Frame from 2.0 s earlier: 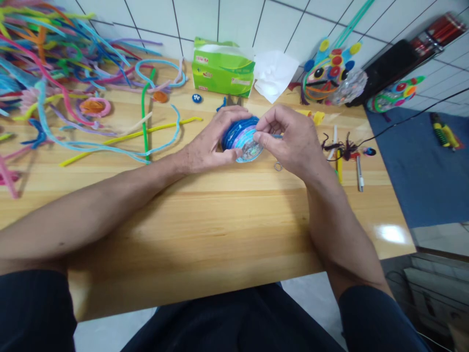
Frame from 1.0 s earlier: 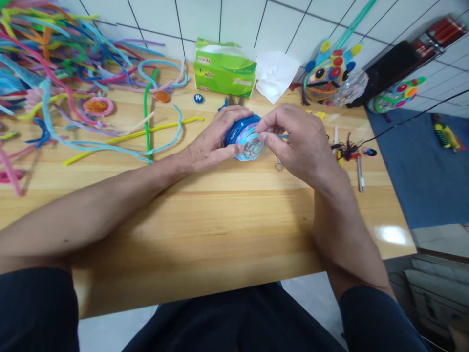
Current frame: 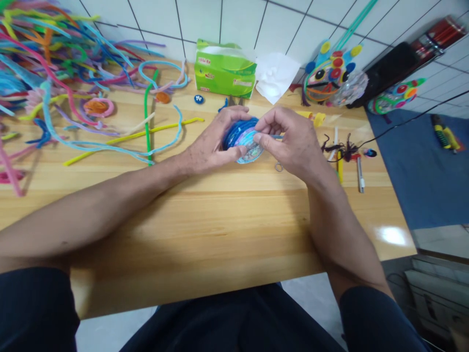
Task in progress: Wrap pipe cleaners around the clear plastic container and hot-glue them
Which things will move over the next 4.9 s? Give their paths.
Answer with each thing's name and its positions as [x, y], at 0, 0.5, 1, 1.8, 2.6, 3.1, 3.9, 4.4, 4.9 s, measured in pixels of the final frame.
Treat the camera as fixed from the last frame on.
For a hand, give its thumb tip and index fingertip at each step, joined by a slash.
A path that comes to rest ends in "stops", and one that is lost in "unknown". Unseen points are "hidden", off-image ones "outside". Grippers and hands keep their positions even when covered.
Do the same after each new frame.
light blue pipe cleaner: [256, 134] [267, 135] [270, 138] [267, 142] [270, 140] [278, 124] [289, 102] stops
left hand: [248, 157]/[251, 120] [247, 147]/[245, 122] [247, 146]/[244, 120] [246, 145]/[246, 121] [247, 144]/[249, 120] [246, 139]/[245, 116] [241, 134]/[241, 111] [238, 133]/[242, 112] [239, 131]/[241, 111]
right hand: [248, 136]/[256, 135] [245, 137]/[256, 136] [250, 142]/[258, 139] [246, 138]/[256, 141] [246, 137]/[255, 139] [258, 127]/[262, 124] [300, 134]/[315, 119] [310, 127]/[316, 126] [306, 140]/[307, 135]

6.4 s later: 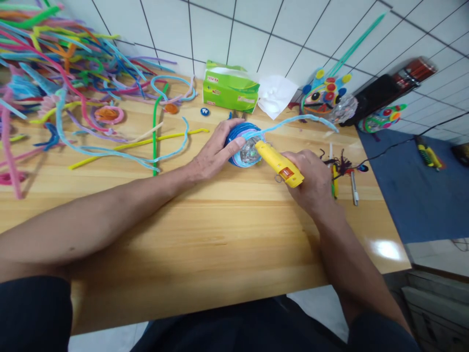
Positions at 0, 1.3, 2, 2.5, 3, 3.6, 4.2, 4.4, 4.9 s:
clear plastic container wrapped in pipe cleaners: [245, 145] [245, 145] [245, 137] [244, 138] [244, 139] [245, 137] [242, 134] [239, 134] [237, 132]
light blue pipe cleaner: [289, 120] [287, 119] [282, 84] [279, 91] [278, 102] [285, 97] [276, 81] [274, 76] [277, 83]
yellow hot glue gun: [280, 164] [277, 168] [275, 155] [284, 154] [293, 139] [275, 140] [271, 131] [265, 128] [266, 126]
left hand: [242, 144]/[246, 124] [242, 145]/[245, 123] [243, 140]/[243, 117] [242, 139]/[237, 117] [242, 139]/[236, 118] [243, 141]/[239, 118] [237, 138]/[234, 116] [234, 137]/[232, 114] [234, 136]/[231, 113]
right hand: [282, 166]/[275, 160] [279, 168]/[272, 161] [274, 155]/[266, 147] [275, 154]/[265, 147] [282, 148]/[279, 139] [255, 162]/[267, 140] [253, 155]/[256, 143] [248, 151]/[255, 143] [250, 146]/[257, 142]

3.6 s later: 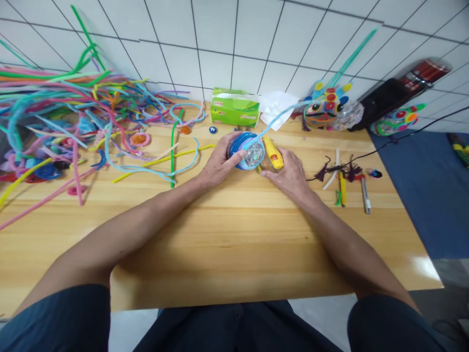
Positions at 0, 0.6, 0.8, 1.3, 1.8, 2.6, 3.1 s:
light blue pipe cleaner: [281, 114] [271, 102] [268, 98] [272, 104] [271, 103] [276, 103] [272, 107]
yellow hot glue gun: [273, 153] [267, 148] [264, 146] [261, 143] [279, 156] [271, 161] [270, 157]
left hand: [244, 154]/[241, 134] [239, 152]/[237, 132] [236, 152]/[235, 131] [237, 151]/[234, 130] [235, 150]/[232, 129] [237, 146]/[237, 129] [238, 145]/[237, 129]
right hand: [260, 171]/[270, 150] [256, 165]/[259, 153] [252, 161]/[258, 154] [254, 157]/[260, 153] [279, 160]/[272, 155] [271, 162]/[264, 154] [274, 155]/[266, 150]

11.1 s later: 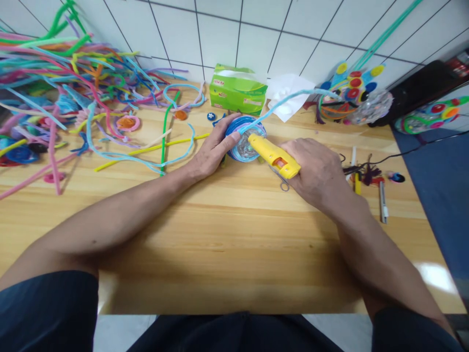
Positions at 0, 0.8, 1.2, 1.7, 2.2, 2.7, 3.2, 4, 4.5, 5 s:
yellow hot glue gun: [275, 156] [277, 155] [275, 156] [277, 155] [276, 155] [276, 155] [287, 150] [313, 125] [318, 125] [326, 123]
right hand: [278, 158]/[273, 157] [278, 160]/[276, 157] [275, 159]/[274, 160] [277, 161]/[275, 155] [276, 160]/[273, 157] [276, 160]/[273, 158] [282, 159]/[282, 157] [303, 137]/[306, 131] [312, 138]/[316, 131] [265, 136]/[257, 128]

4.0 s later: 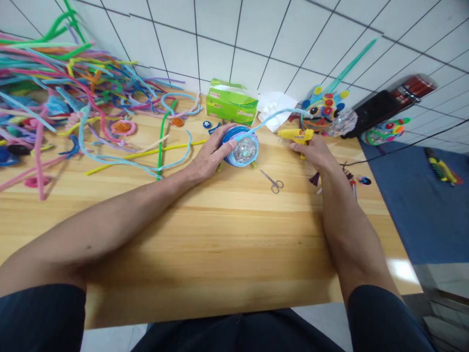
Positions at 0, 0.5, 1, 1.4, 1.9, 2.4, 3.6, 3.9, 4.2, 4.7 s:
light blue pipe cleaner: [277, 113] [278, 112] [277, 114] [261, 134] [259, 137] [260, 141] [258, 144] [252, 142] stops
yellow hot glue gun: [297, 136] [301, 136] [308, 134] stops
left hand: [237, 144]/[239, 129] [236, 143]/[236, 127] [236, 143]/[237, 128] [237, 144]/[238, 128] [237, 145]/[238, 129] [238, 146]/[239, 129] [240, 145]/[240, 131] [241, 146]/[242, 131] [242, 145]/[244, 132] [237, 161]/[243, 130]
right hand: [288, 146]/[291, 141] [297, 147]/[299, 141] [259, 144]/[252, 137] [247, 135]/[250, 137] [249, 138]/[253, 141] [245, 138]/[251, 142] [245, 142]/[252, 143] [248, 140]/[255, 145] stops

